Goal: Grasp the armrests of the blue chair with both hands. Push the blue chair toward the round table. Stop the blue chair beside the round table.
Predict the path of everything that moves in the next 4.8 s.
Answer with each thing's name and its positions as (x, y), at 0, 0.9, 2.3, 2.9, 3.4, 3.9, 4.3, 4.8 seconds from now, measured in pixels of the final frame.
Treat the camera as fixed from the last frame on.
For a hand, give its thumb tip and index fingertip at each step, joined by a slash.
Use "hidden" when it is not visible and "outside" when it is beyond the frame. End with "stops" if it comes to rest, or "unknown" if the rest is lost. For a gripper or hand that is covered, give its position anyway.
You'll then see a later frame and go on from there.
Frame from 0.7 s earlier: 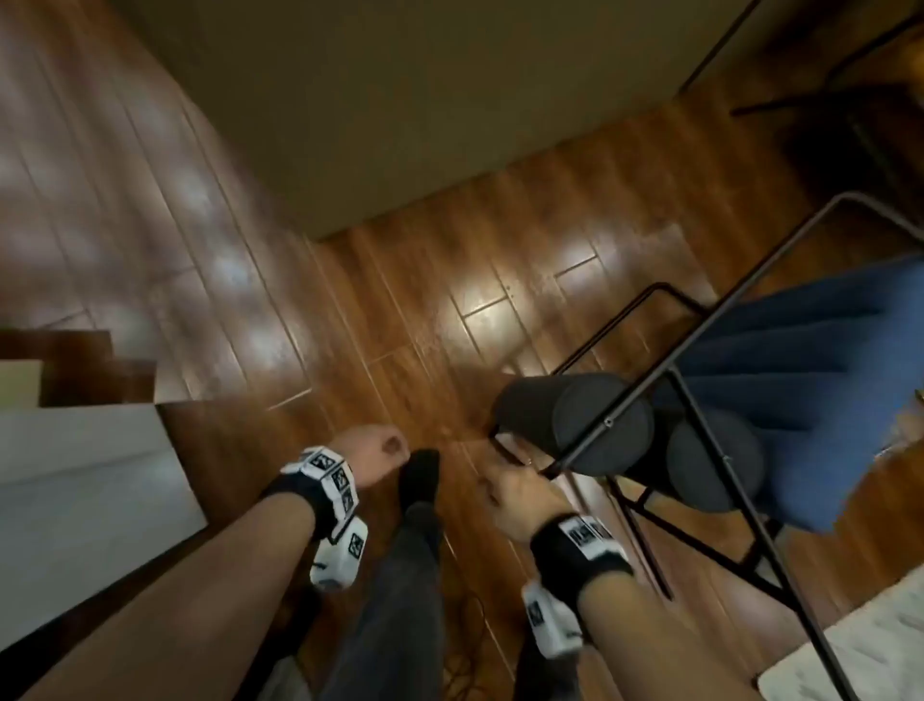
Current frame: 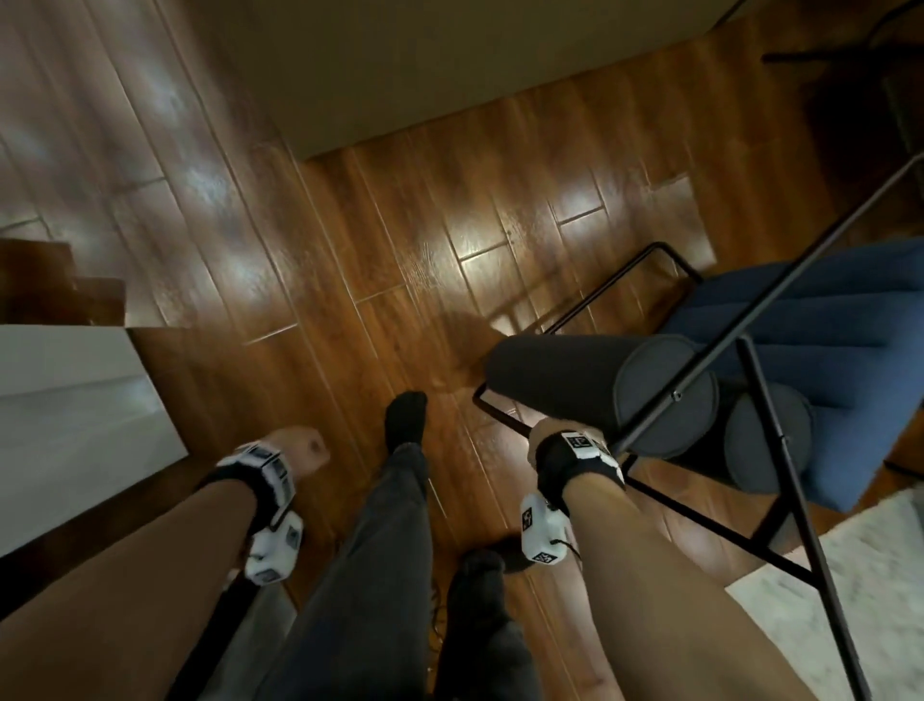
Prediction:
blue armchair with grey bolster backrest: (751, 383) outside hidden hidden hidden hidden outside outside
left hand: (329, 452)/(324, 457) outside unknown
right hand: (550, 459)/(542, 448) outside unknown

